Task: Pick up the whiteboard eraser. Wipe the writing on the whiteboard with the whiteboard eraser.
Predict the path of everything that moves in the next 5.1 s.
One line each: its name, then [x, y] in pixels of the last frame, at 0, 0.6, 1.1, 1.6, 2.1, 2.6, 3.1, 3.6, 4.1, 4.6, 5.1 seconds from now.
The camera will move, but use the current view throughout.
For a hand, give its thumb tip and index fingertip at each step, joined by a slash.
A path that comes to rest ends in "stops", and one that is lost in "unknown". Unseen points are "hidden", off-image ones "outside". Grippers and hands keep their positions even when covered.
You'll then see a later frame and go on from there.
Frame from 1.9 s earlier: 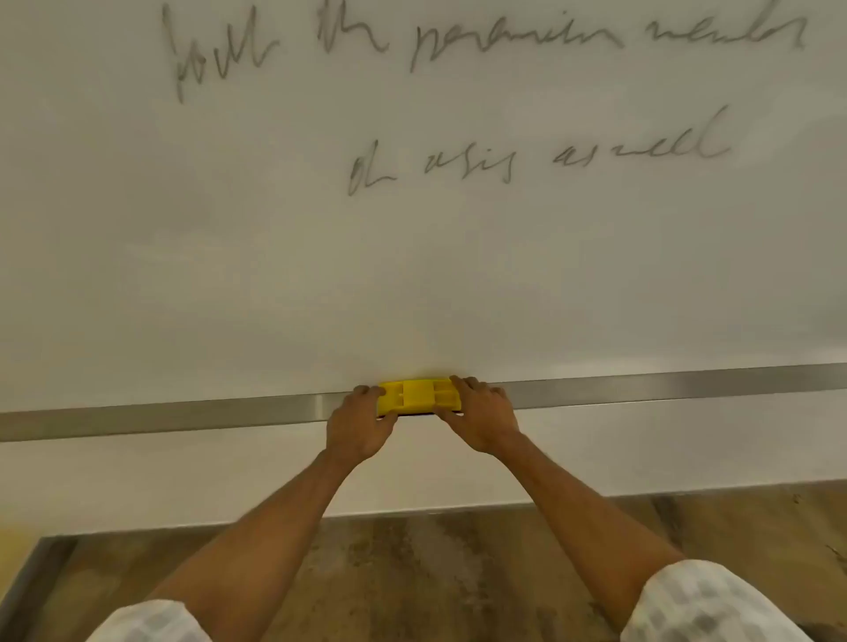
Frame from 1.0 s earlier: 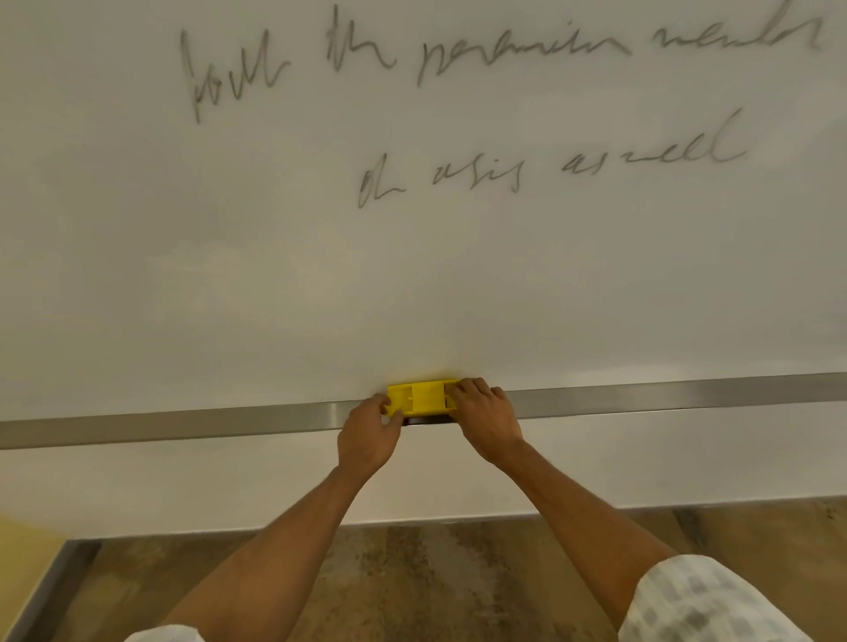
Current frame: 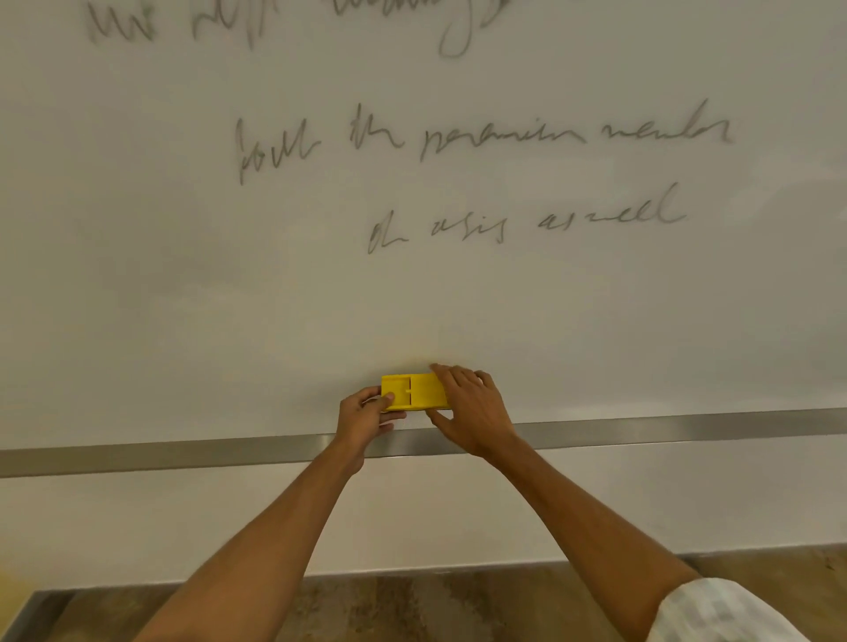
yellow whiteboard eraser: [418, 392] [410, 351] [401, 280] [385, 187] [370, 76] outside outside outside outside [215, 143] [268, 104]
left hand: [390, 394]/[390, 388] [370, 347]/[369, 342] [311, 268]/[309, 258] [257, 214]/[232, 175] [182, 117]/[128, 45] [139, 79]/outside [151, 90]/[50, 1] [124, 83]/[50, 4] [124, 88]/[49, 7] [122, 113]/[63, 32] [122, 104]/[56, 24]
right hand: [426, 409]/[434, 367] [420, 378]/[419, 333] [408, 308]/[414, 258] [394, 216]/[402, 157] [385, 111]/[391, 35] [321, 8]/outside outside outside [142, 27]/outside [252, 168]/[215, 104] [301, 129]/[268, 56]

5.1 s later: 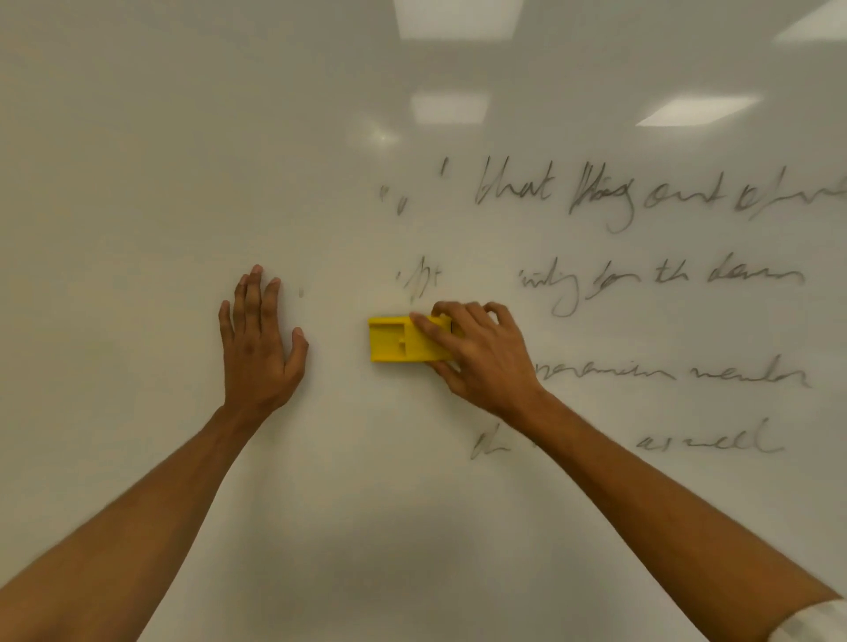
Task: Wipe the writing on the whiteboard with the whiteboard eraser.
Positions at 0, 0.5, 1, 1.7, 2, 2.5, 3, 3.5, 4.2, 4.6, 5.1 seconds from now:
yellow whiteboard eraser: [413, 339] [384, 188] [323, 214] [360, 359] [403, 280] [432, 178] [479, 177] [553, 186] [672, 189] [740, 192] [815, 183]
left hand: [297, 329]/[273, 280] [306, 286]/[284, 231] [309, 317]/[270, 249] [296, 352]/[266, 277] [325, 323]/[312, 253] [395, 263]/[375, 203] [421, 247]/[403, 189] [448, 251]/[434, 190] [449, 252]/[432, 192] [451, 249]/[431, 190] [459, 246]/[434, 191]
right hand: [434, 356]/[422, 309] [397, 213]/[395, 156] [331, 231]/[321, 176] [394, 370]/[358, 332] [423, 307]/[423, 253] [426, 215]/[448, 161] [471, 209]/[503, 151] [542, 216]/[587, 160] [654, 218]/[709, 160] [722, 220]/[780, 164] [809, 209]/outside

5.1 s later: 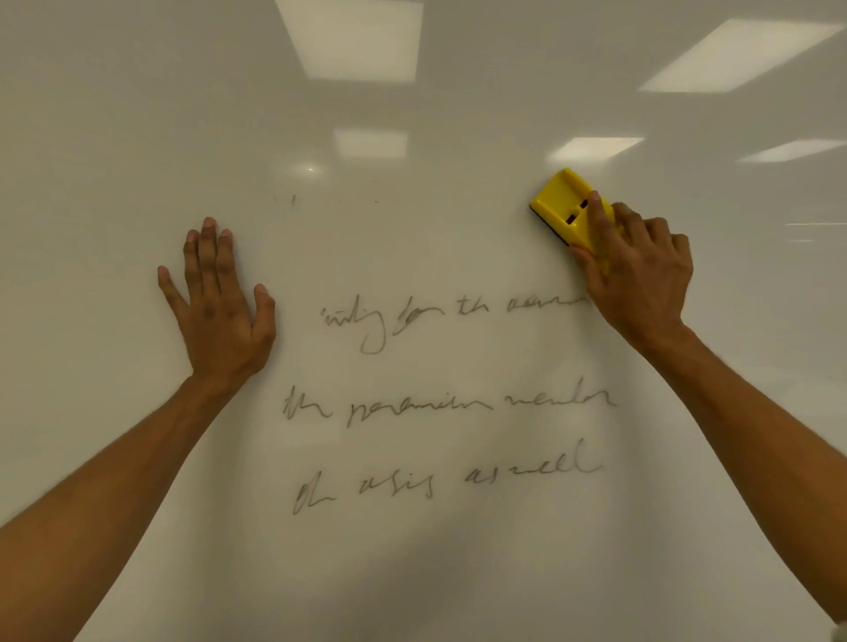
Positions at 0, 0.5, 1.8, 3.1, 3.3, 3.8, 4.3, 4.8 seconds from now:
yellow whiteboard eraser: [580, 217] [586, 170] [332, 192] [309, 402] [305, 431] [310, 527] [369, 490] [397, 326]
left hand: [258, 286]/[220, 230] [257, 286]/[217, 230] [259, 294]/[223, 240] [232, 335]/[226, 289] [234, 337]/[227, 292] [236, 347]/[226, 301] [251, 383]/[236, 328] [297, 345]/[294, 286]
right hand: [578, 241]/[603, 195] [601, 197]/[605, 147] [344, 221]/[342, 169] [321, 417]/[299, 381] [319, 448]/[296, 414] [333, 538]/[296, 521] [404, 490]/[357, 475] [418, 339]/[393, 305]

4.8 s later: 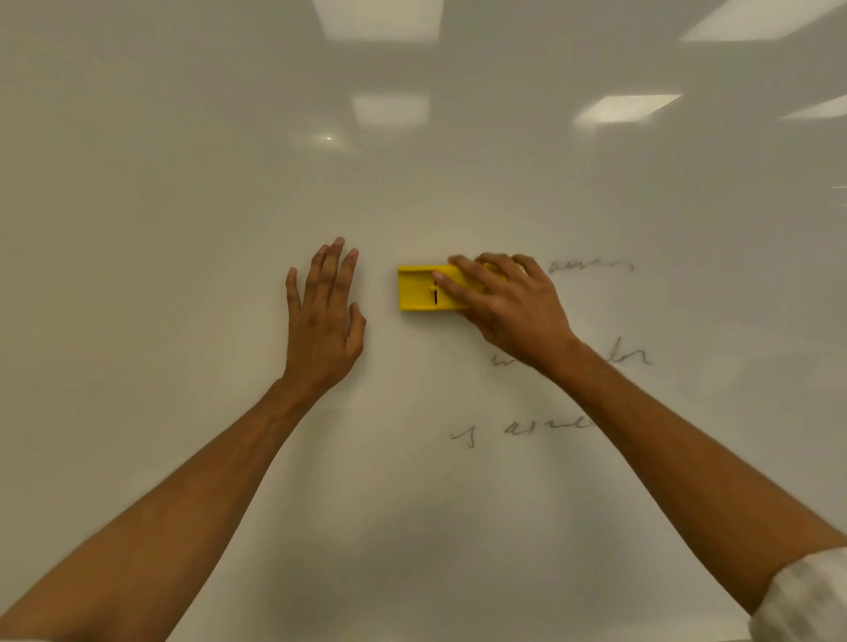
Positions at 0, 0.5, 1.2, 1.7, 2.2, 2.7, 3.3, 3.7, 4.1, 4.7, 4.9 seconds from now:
yellow whiteboard eraser: [445, 287] [450, 309] [469, 472] [500, 419] [516, 254] [520, 265] [608, 231] [606, 288] [609, 371] [578, 440] [583, 341]
left hand: [351, 305]/[348, 250] [363, 309]/[362, 259] [407, 337]/[411, 277] [410, 338]/[411, 283] [411, 338]/[410, 283] [436, 323]/[430, 266] [437, 322]/[434, 267] [438, 322]/[434, 267] [440, 327]/[433, 272] [445, 339]/[433, 283] [443, 340]/[432, 285]
right hand: [464, 300]/[441, 267] [458, 330]/[458, 283] [494, 483]/[459, 459] [532, 419]/[495, 400] [527, 272]/[526, 230] [523, 292]/[542, 249] [627, 255]/[628, 213] [628, 310]/[625, 275] [631, 390]/[622, 360] [618, 449]/[578, 428] [619, 354]/[596, 326]

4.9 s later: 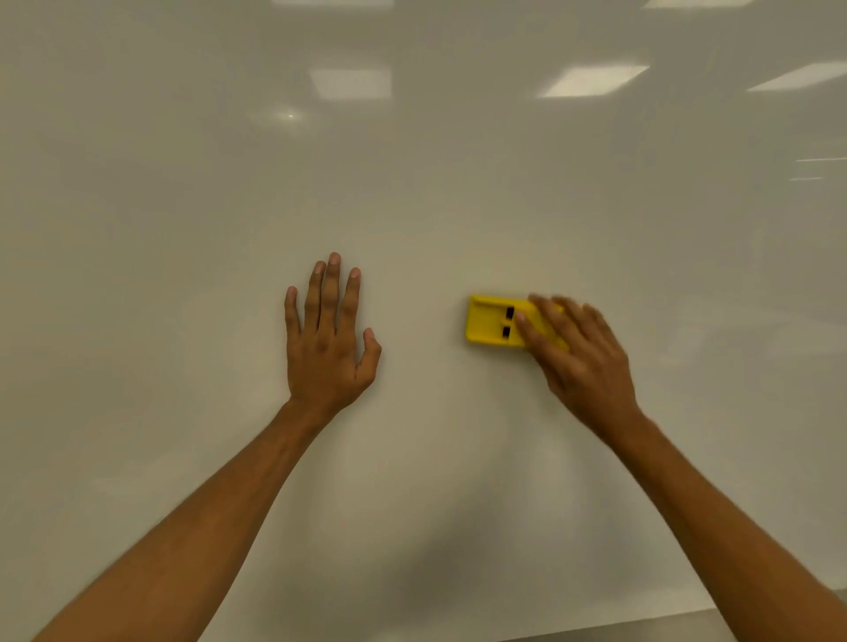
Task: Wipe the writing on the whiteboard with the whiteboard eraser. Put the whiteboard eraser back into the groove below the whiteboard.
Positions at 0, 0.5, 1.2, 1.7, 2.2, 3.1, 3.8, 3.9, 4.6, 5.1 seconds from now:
yellow whiteboard eraser: [515, 323] [484, 295] [581, 319] [496, 193] [321, 201] [278, 415] [296, 533] [298, 548] [307, 631] outside
left hand: [365, 328]/[348, 267] [368, 331]/[350, 271] [360, 337]/[342, 271] [233, 267]/[180, 193] [198, 288]/[152, 213] [178, 431]/[153, 366] [181, 519]/[194, 499] [186, 529]/[199, 512] [209, 591]/[220, 571] [218, 614]/[230, 596]
right hand: [553, 336]/[526, 307] [508, 310]/[494, 279] [583, 347]/[596, 311] [475, 216]/[511, 179] [334, 242]/[337, 194] [308, 443]/[280, 408] [307, 558]/[305, 497] [309, 578]/[306, 515] outside/[314, 595] outside/[328, 641]

